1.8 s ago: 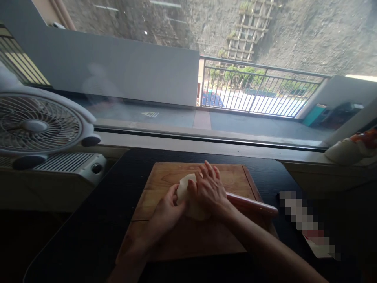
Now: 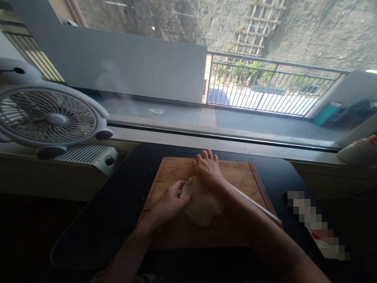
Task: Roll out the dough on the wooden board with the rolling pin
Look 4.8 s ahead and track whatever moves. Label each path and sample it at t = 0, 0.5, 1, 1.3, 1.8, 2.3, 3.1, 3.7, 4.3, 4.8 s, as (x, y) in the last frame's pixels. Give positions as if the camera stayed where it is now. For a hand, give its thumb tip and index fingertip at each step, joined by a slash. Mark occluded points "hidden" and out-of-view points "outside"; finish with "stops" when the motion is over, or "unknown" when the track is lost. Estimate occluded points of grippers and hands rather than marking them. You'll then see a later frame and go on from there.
pale flat dough: (202, 201) (202, 202) (203, 200) (203, 207) (206, 204) (205, 202) (210, 204) (212, 205) (199, 210) (199, 209)
wooden rolling pin: (238, 193) (238, 183) (240, 185) (238, 188) (250, 192) (247, 191) (252, 188) (250, 189) (245, 208) (241, 199)
left hand: (193, 198)/(192, 186) (193, 198)/(192, 188) (193, 198)/(191, 187) (194, 199)/(192, 188) (195, 190)/(193, 184) (197, 190)/(192, 182) (206, 190)/(207, 182) (210, 190)/(213, 182) (189, 196)/(188, 194) (185, 197)/(185, 186)
right hand: (193, 163)/(197, 158) (198, 161)/(200, 160) (205, 165)/(207, 169) (201, 168)/(203, 171) (226, 168)/(221, 170) (329, 227)/(319, 213) (247, 190)/(246, 183) (246, 190)/(246, 184) (207, 183)/(206, 182) (201, 181)/(201, 179)

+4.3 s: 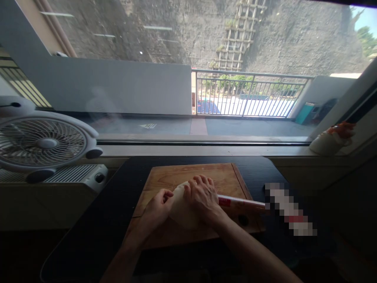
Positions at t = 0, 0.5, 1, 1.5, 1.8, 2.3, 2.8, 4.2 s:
pale flat dough: (184, 208) (185, 208) (189, 207) (191, 200) (188, 204) (187, 200) (186, 203) (186, 204)
wooden rolling pin: (226, 200) (222, 194) (223, 189) (226, 186) (223, 187) (220, 182) (218, 196) (217, 191)
left hand: (174, 196)/(174, 196) (171, 198)/(172, 189) (183, 184)/(181, 193) (182, 197)/(182, 193) (182, 196)/(182, 192) (180, 184)/(179, 189) (182, 193)/(180, 189) (170, 212)/(177, 192)
right hand: (189, 183)/(190, 182) (185, 182)/(186, 181) (195, 167)/(194, 168) (192, 173)/(194, 172) (188, 179)/(190, 176) (188, 175)/(189, 176) (192, 170)/(192, 167) (184, 171)/(188, 170)

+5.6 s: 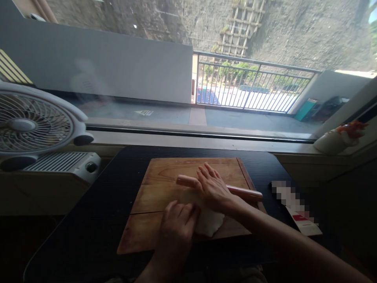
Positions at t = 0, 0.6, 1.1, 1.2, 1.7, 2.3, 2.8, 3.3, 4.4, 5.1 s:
pale flat dough: (203, 217) (208, 208) (206, 197) (201, 188) (193, 196) (188, 199) (196, 197) (193, 204) stops
wooden rolling pin: (219, 188) (218, 178) (221, 172) (220, 173) (223, 183) (222, 193) (223, 181) (215, 182) stops
left hand: (195, 217)/(203, 207) (200, 222)/(208, 211) (192, 205)/(202, 192) (186, 197)/(195, 185) (176, 186)/(174, 181) (181, 178)/(178, 174) (186, 179)/(177, 164) (183, 196)/(169, 177) (183, 198)/(166, 179) (184, 188)/(168, 172)
right hand: (197, 177)/(196, 170) (202, 170)/(203, 166) (209, 159)/(208, 160) (210, 165)/(208, 163) (201, 166)/(200, 168) (197, 170)/(197, 168) (199, 164)/(200, 166) (187, 164)/(189, 165) (189, 162)/(191, 164) (187, 161)/(192, 159)

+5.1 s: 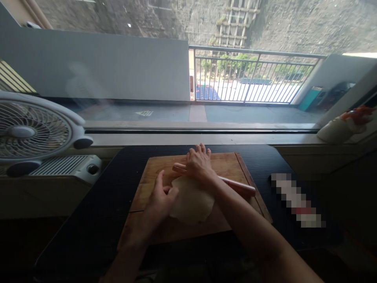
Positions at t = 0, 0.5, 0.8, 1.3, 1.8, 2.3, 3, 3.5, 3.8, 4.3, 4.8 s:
pale flat dough: (191, 200) (187, 199) (186, 202) (186, 198) (185, 204) (178, 184) (185, 197) (183, 203) (184, 199) (177, 201) (186, 194)
wooden rolling pin: (214, 179) (210, 178) (208, 181) (209, 175) (206, 182) (213, 177) (201, 174) (201, 184) (200, 178) (199, 181) (212, 176)
left hand: (180, 187)/(165, 171) (177, 196)/(158, 181) (177, 197)/(158, 181) (178, 197)/(158, 180) (178, 198)/(158, 181) (172, 181)/(157, 170) (177, 198)/(154, 182) (179, 199)/(154, 182) (179, 199)/(154, 182) (178, 199)/(154, 182) (166, 187)/(150, 175)
right hand: (183, 160)/(189, 157) (188, 162)/(189, 163) (184, 165)/(185, 166) (188, 160)/(191, 161) (183, 167)/(184, 163) (194, 158)/(195, 161) (184, 163)/(185, 162) (181, 165)/(183, 162) (183, 162)/(185, 163) (182, 166)/(184, 164) (195, 164)/(198, 167)

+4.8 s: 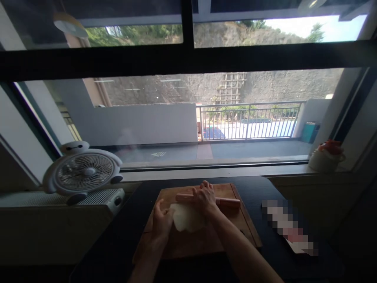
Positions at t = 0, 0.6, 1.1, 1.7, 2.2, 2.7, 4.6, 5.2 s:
pale flat dough: (188, 217) (184, 218) (187, 219) (187, 223) (188, 219) (189, 229) (189, 233) (183, 239)
wooden rolling pin: (209, 200) (213, 212) (214, 201) (216, 208) hidden hidden hidden (222, 228)
left hand: (172, 208)/(162, 200) (182, 219)/(167, 207) (183, 219)/(168, 207) (180, 221)/(170, 208) (180, 223)/(171, 208) (181, 231)/(171, 215) (173, 226)/(170, 216) (174, 226)/(170, 215)
right hand: (195, 190)/(198, 194) (192, 197)/(193, 193) (192, 192)/(194, 194) (190, 198)/(192, 195) unknown

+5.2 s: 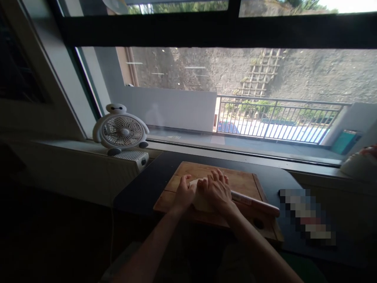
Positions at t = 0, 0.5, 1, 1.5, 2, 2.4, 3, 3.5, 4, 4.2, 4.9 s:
wooden rolling pin: (237, 197) (240, 191) (237, 190) (234, 184) (235, 190) (234, 185) (234, 185) (234, 189) (235, 194) (234, 186) (235, 185)
right hand: (208, 174)/(209, 175) (210, 173)/(212, 181) (206, 172)/(207, 176) (207, 169)/(207, 173) (207, 171)/(208, 174) (208, 167)/(209, 170) (204, 171)/(206, 172) (202, 175)/(203, 177) (201, 178)/(201, 177) (202, 175)/(204, 175) (209, 167)/(209, 171)

